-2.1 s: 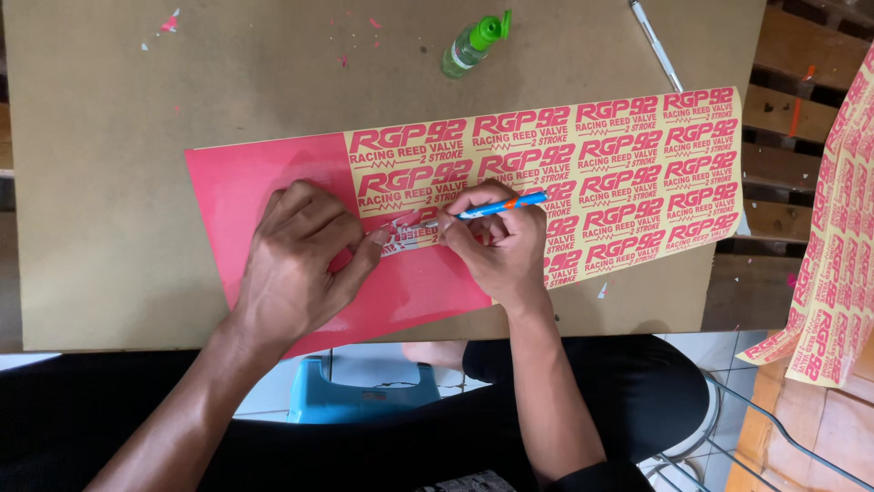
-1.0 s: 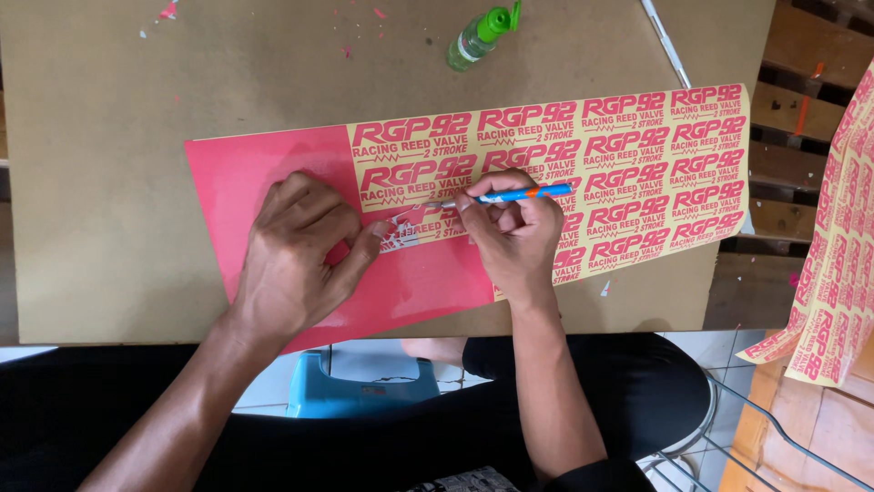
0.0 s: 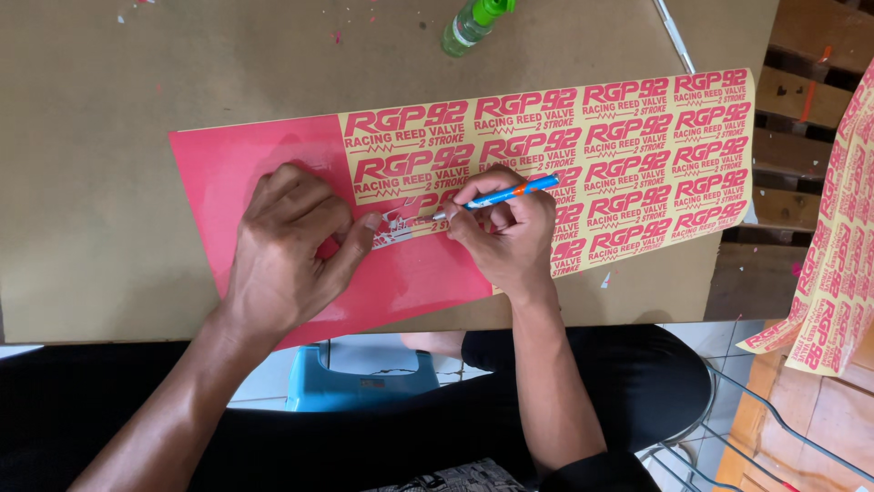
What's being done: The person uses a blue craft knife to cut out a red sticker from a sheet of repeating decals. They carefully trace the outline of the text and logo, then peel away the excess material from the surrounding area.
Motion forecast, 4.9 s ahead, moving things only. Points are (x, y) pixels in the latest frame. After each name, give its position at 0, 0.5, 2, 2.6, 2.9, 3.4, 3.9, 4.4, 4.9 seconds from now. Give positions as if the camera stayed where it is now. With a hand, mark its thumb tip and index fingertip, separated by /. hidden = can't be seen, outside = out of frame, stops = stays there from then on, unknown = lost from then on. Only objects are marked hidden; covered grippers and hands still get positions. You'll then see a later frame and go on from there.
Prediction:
left hand: (378, 213)/(336, 242) (376, 213)/(335, 242) (371, 211)/(328, 244) (372, 211)/(327, 246) (371, 209)/(325, 245) (371, 210)/(325, 245) (368, 211)/(325, 247) (368, 209)/(325, 245) (361, 208)/(320, 245)
right hand: (447, 202)/(460, 207) (448, 201)/(462, 203) (457, 192)/(471, 191) (452, 192)/(466, 194) (452, 203)/(464, 199) (449, 191)/(465, 196) (446, 212)/(458, 206) (432, 207)/(444, 206) (443, 203)/(456, 200)

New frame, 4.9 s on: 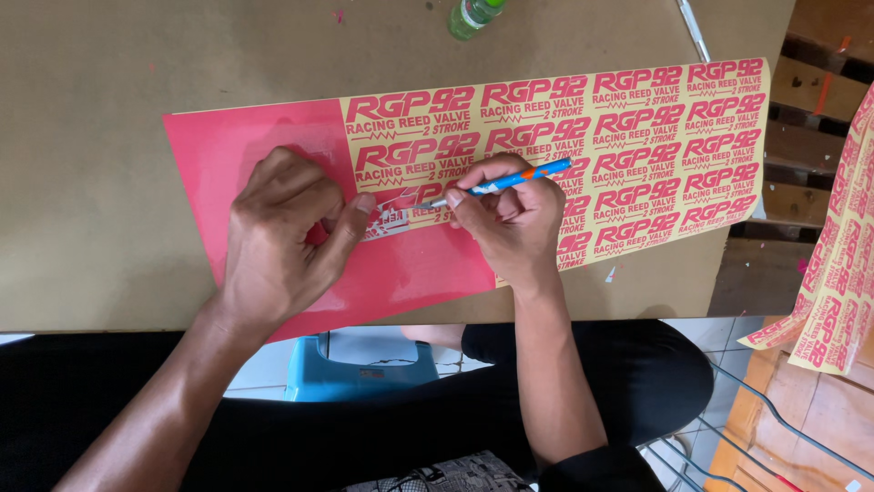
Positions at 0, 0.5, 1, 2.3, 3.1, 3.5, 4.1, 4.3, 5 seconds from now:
blue craft knife: (497, 184) (511, 184) (525, 180) (510, 187) (498, 193) (501, 192) (494, 195) (492, 193) (515, 186)
strip of excess red vinyl: (386, 215) (384, 212) (387, 213) (376, 211) (367, 213) (365, 212) (364, 212) (363, 211) (357, 215)
left hand: (366, 195)/(324, 232) (363, 186)/(316, 227) (365, 209)/(325, 221) (347, 190)/(306, 215) (343, 186)/(297, 221) (337, 188)/(295, 219) (336, 184)/(294, 219) (334, 184)/(292, 219) (327, 181)/(280, 221)
right hand: (449, 192)/(462, 189) (458, 185)/(478, 186) (483, 179)/(499, 181) (466, 185)/(481, 188) (453, 189)/(466, 191) (456, 189)/(474, 192) (448, 189)/(465, 195) (450, 188)/(466, 194) (475, 183)/(490, 185)

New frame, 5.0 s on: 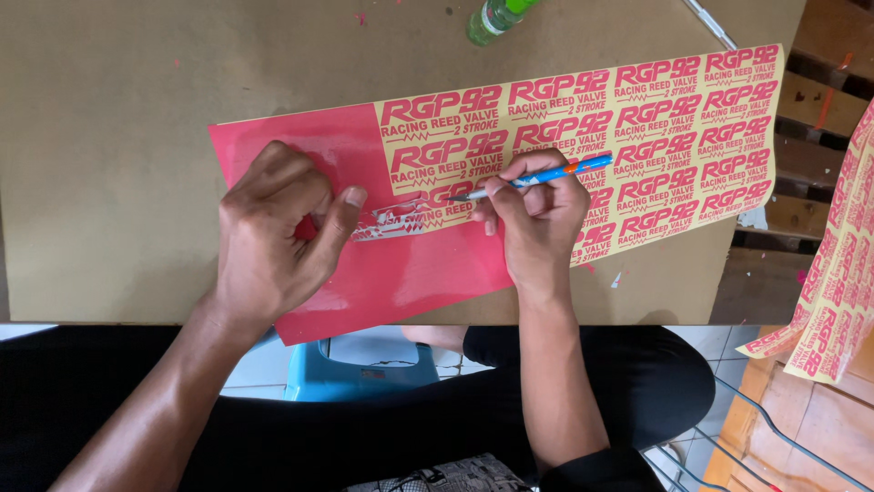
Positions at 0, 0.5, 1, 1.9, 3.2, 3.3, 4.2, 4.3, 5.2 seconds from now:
blue craft knife: (531, 180) (553, 164) (525, 178) (525, 176) (514, 185) (514, 184) (534, 169) (526, 179) (509, 184)
strip of excess red vinyl: (385, 220) (391, 214) (386, 218) (380, 217) (378, 217) (378, 218) (364, 218) stops
left hand: (355, 189)/(311, 231) (364, 205)/(326, 230) (347, 201)/(313, 235) (343, 197)/(303, 234) (341, 193)/(301, 233) (340, 193)/(296, 237) (318, 179)/(271, 233) stops
right hand: (491, 179)/(507, 181) (515, 159)/(533, 163) (482, 180)/(497, 184) (482, 176)/(499, 178) (468, 188)/(485, 190) (473, 187)/(490, 189) (494, 168)/(517, 170) (481, 177)/(503, 180) (462, 186)/(483, 188)

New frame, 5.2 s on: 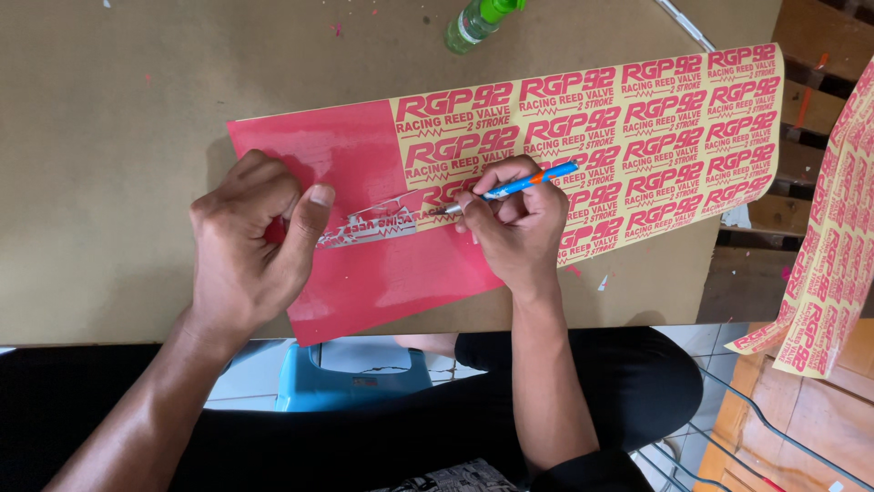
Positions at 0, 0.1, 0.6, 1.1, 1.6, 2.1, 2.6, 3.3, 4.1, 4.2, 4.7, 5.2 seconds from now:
blue craft knife: (507, 189) (509, 188) (501, 192) (502, 192) (502, 186) (510, 178) (512, 179) (527, 177) (512, 184) (520, 198) outside outside
red and yellow decal sheet: (505, 179) (505, 179) (506, 177) (503, 178) (504, 178) (507, 178) (508, 177) (519, 183) (568, 183) (583, 195) (534, 207) (534, 207)
strip of excess red vinyl: (365, 225) (363, 225) (365, 225) (362, 225) (361, 226) (339, 222) (330, 218) (194, 107) outside outside outside outside
left hand: (320, 186)/(279, 239) (320, 186)/(279, 239) (320, 184)/(279, 237) (317, 186)/(275, 239) (317, 186)/(275, 239) (268, 169)/(276, 245) (246, 157)/(262, 234) (15, 24)/(117, 95) outside outside outside outside
right hand: (461, 191)/(481, 194) (468, 190)/(487, 192) (455, 191)/(475, 196) (460, 193)/(479, 195) (459, 185)/(478, 187) (472, 177)/(490, 178) (474, 177)/(491, 178) (491, 172)/(509, 179) (478, 188)/(492, 182) (478, 191)/(488, 184) outside outside

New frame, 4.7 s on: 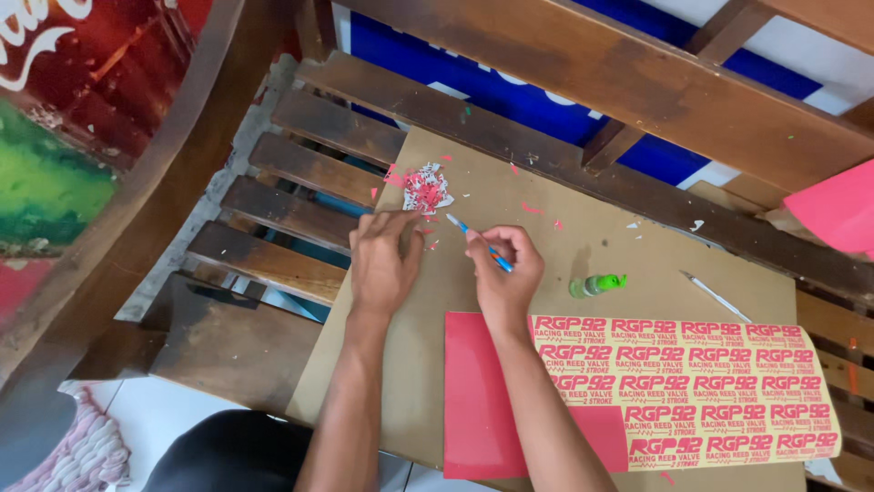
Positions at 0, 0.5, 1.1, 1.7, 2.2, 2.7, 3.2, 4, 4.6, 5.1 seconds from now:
blue craft knife: (478, 242) (451, 240) (452, 243) (451, 244) (448, 246) (448, 246) (449, 246) (445, 251) stops
left hand: (416, 232)/(423, 217) (420, 234)/(421, 220) (411, 230)/(414, 213) (419, 240)/(416, 220) (421, 243)/(414, 226) (417, 239)/(412, 221) (419, 240)/(413, 220) (418, 243)/(410, 224) (414, 240)/(401, 206) (411, 239)/(398, 206)
right hand: (472, 237)/(482, 238) (450, 235)/(458, 240) (452, 237)/(458, 241) (448, 233)/(457, 240) (447, 236)/(453, 243) (447, 238)/(453, 245) (450, 237)/(456, 244) (447, 241)/(454, 247) (447, 239)/(454, 246) (440, 237)/(449, 242)

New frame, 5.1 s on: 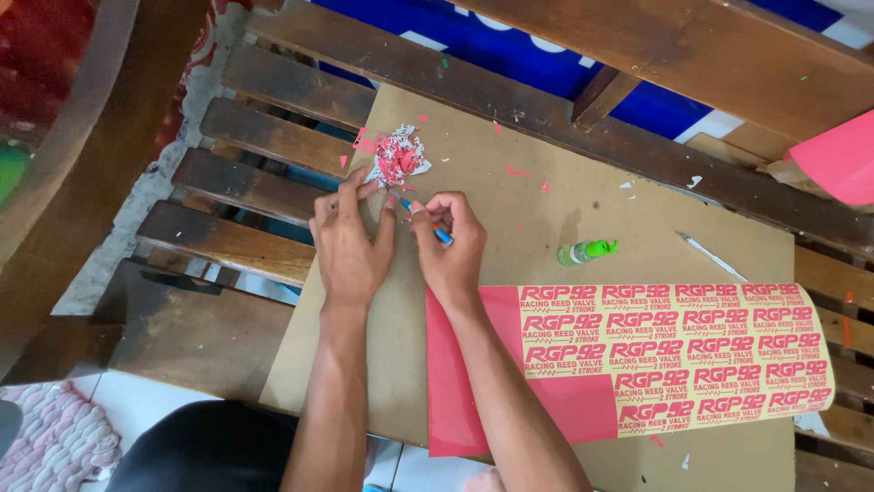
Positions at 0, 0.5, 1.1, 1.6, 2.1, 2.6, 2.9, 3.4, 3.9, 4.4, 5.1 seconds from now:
blue craft knife: (419, 216) (417, 220) (433, 214) (504, 209) (800, 423) (768, 408) (779, 407) (753, 386) (727, 378) (700, 369) (696, 370)
red and yellow decal sheet: (625, 364) (625, 364) (625, 364) (625, 364) (625, 364) (625, 364) (625, 364) (625, 364) (625, 356) (608, 341) (600, 341)
small green bottle: (586, 251) (586, 251) (586, 251) (586, 251) (586, 251) (554, 246) (514, 209) (512, 223) (578, 246) (604, 269) (604, 269)
left hand: (387, 209)/(369, 172) (383, 204)/(364, 171) (344, 192)/(341, 178) (341, 192)/(337, 183) (592, 308)/(587, 297) (631, 281)/(628, 268) (553, 220)/(552, 229) (536, 227)/(537, 234) (612, 259)/(612, 230) (639, 461)/(599, 410) (665, 457)/(616, 385)
right hand: (418, 205)/(428, 210) (415, 207)/(423, 214) (431, 205)/(441, 209) (501, 203)/(494, 196) (780, 404)/(789, 403) (754, 391)/(757, 388) (768, 390)/(772, 386) (759, 369)/(730, 352) (725, 362)/(692, 358) (697, 359)/(670, 364) (695, 359)/(665, 366)

